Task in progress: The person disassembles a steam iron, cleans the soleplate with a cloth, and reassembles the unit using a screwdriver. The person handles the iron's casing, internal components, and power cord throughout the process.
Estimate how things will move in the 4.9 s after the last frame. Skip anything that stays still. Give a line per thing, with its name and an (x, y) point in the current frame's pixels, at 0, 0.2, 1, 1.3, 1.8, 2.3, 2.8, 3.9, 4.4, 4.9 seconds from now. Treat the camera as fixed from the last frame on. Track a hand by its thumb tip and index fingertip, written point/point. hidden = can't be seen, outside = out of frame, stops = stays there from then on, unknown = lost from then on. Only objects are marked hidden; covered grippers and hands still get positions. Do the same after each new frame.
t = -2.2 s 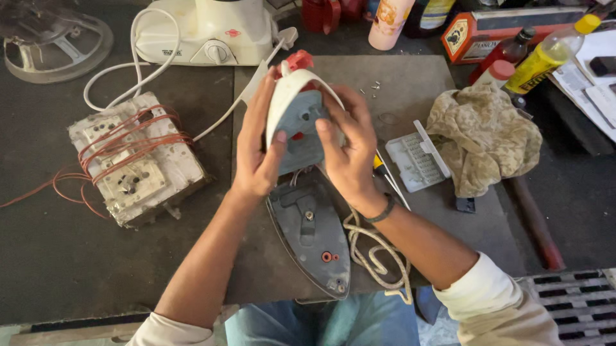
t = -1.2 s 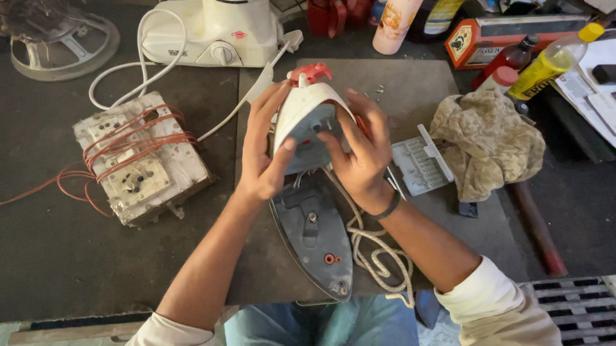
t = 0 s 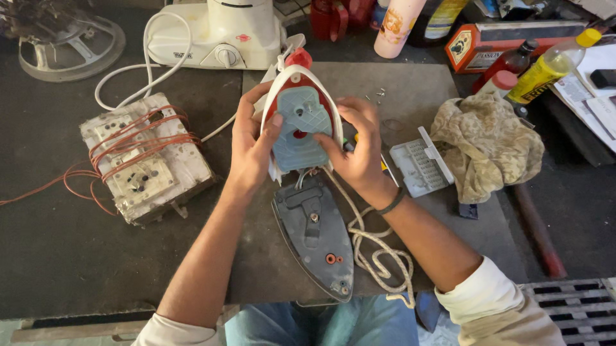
white and red steam iron casing: (301, 120) (303, 118) (316, 113) (320, 110) (323, 108) (325, 106) (328, 104) (335, 89) (327, 91) (312, 95)
left hand: (282, 117)/(272, 85) (289, 128)/(276, 82) (299, 134)/(283, 93) (287, 153)/(294, 99) (293, 150)/(295, 113) (297, 144)/(297, 118) (296, 146)/(300, 114) (301, 138)/(300, 115) (309, 144)/(297, 108) (302, 135)/(295, 106)
right hand: (318, 135)/(343, 110) (316, 134)/(341, 113) (312, 131)/(339, 96) (314, 130)/(329, 106) (316, 129)/(338, 99) (317, 128)/(326, 107) (321, 127)/(327, 104) (309, 160)/(320, 130) (318, 145)/(323, 131) (319, 137)/(320, 123)

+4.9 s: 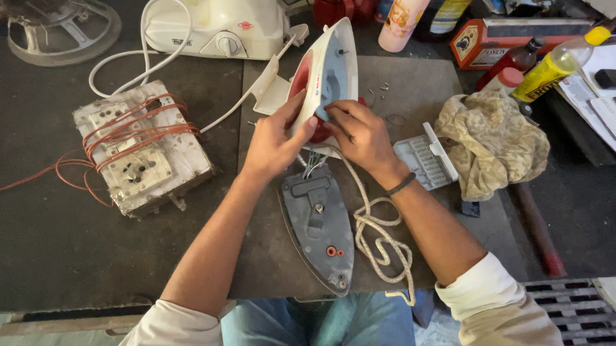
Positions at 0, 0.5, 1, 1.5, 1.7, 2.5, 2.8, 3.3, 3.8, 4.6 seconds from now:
white and red steam iron casing: (323, 82) (313, 88) (311, 89) (309, 90) (311, 89) stops
left hand: (312, 122)/(305, 92) (317, 134)/(305, 84) (317, 127)/(301, 80) (315, 125)/(300, 81) (317, 130)/(301, 83) (315, 135)/(303, 87) (305, 151)/(279, 114) (310, 169)/(296, 166) (311, 161)/(308, 165) (310, 160)/(315, 166)
right hand: (328, 125)/(330, 110) (330, 121)/(330, 107) (331, 117)/(331, 104) (331, 117)/(331, 104) (330, 118)/(331, 105) (339, 114)/(338, 109) (328, 157)/(327, 146) (327, 155)/(318, 146) (329, 155)/(319, 144) (333, 148)/(329, 139)

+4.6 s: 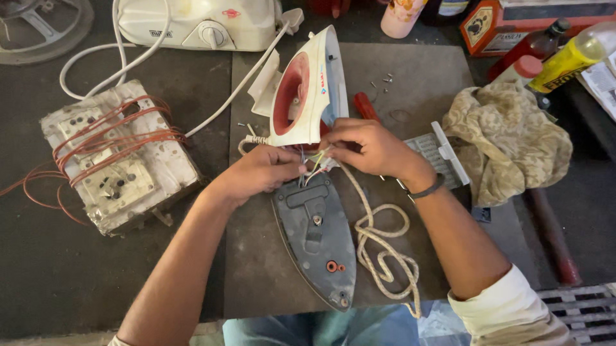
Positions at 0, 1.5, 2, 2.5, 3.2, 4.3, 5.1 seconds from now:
left hand: (304, 170)/(309, 176) (299, 169)/(301, 165) (299, 170)/(305, 159) (294, 170)/(298, 153) (308, 167)/(303, 161) stops
right hand: (329, 156)/(323, 146) (317, 170)/(329, 167) (313, 178)/(315, 166) (310, 177)/(316, 164) (327, 174)/(322, 158) (315, 168)/(316, 157) (316, 171)/(314, 162)

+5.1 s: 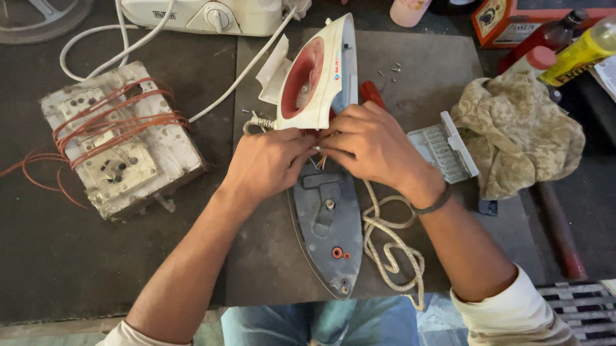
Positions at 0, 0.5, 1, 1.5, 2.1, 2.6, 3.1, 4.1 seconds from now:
green-handled screwdriver: hidden hidden hidden hidden hidden hidden (375, 134) (313, 127)
left hand: (310, 153)/(314, 141) (311, 156)/(315, 142) (312, 156)/(315, 142) (309, 155)/(313, 142) (311, 156)/(314, 141) (310, 156)/(315, 140) (310, 154)/(313, 141) (308, 151)/(309, 108)
right hand: (325, 156)/(324, 146) (327, 154)/(326, 143) (327, 154)/(324, 144) (324, 158)/(325, 148) (362, 119)/(364, 109) (360, 145)/(369, 138) (388, 150)/(394, 140) (306, 163)/(309, 147)

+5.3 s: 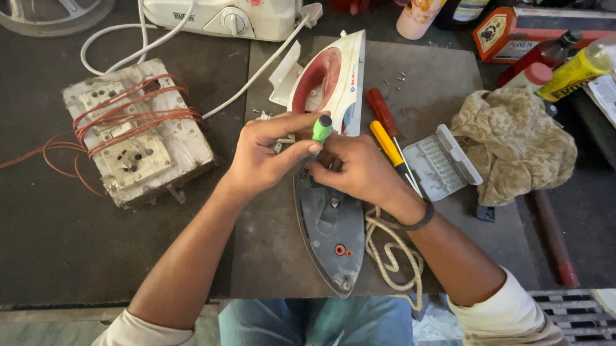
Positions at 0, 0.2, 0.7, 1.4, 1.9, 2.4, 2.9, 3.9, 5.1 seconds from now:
left hand: (317, 150)/(322, 117) (317, 149)/(321, 116) (316, 148)/(321, 115) (313, 143)/(319, 117) (311, 141)/(318, 116) (309, 140)/(317, 115) (307, 139)/(321, 111) (311, 157)/(327, 144) (322, 149)/(322, 123)
right hand: (312, 170)/(320, 161) (313, 169)/(319, 160) (311, 167)/(320, 160) (311, 167)/(322, 159) (310, 165)/(322, 161) (309, 163)/(319, 161) (307, 163)/(310, 143) (314, 157)/(306, 136) (314, 156)/(311, 151)

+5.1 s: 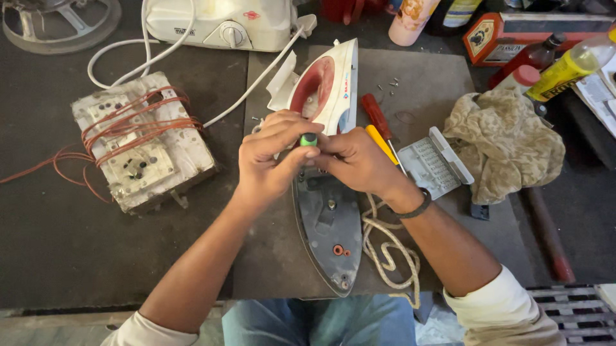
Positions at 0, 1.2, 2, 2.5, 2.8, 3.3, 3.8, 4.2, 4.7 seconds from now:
green-handled screwdriver: (308, 142) (361, 111) (374, 128) (369, 132) (363, 132) (366, 132) (371, 124) (372, 126) (366, 129)
left hand: (317, 152)/(316, 127) (331, 175)/(328, 122) (337, 190)/(352, 156) (337, 190)/(351, 156) (336, 191)/(348, 159) (339, 172)/(345, 148) (390, 133)/(387, 115) (390, 132)/(390, 121) (385, 134)/(383, 132)
right hand: (311, 160)/(308, 155) (353, 124)/(342, 117) (366, 144)/(360, 137) (362, 148)/(357, 142) (357, 148)/(351, 141) (358, 149)/(355, 140) (363, 146)/(360, 137) (366, 147)/(362, 141) (363, 148)/(362, 142)

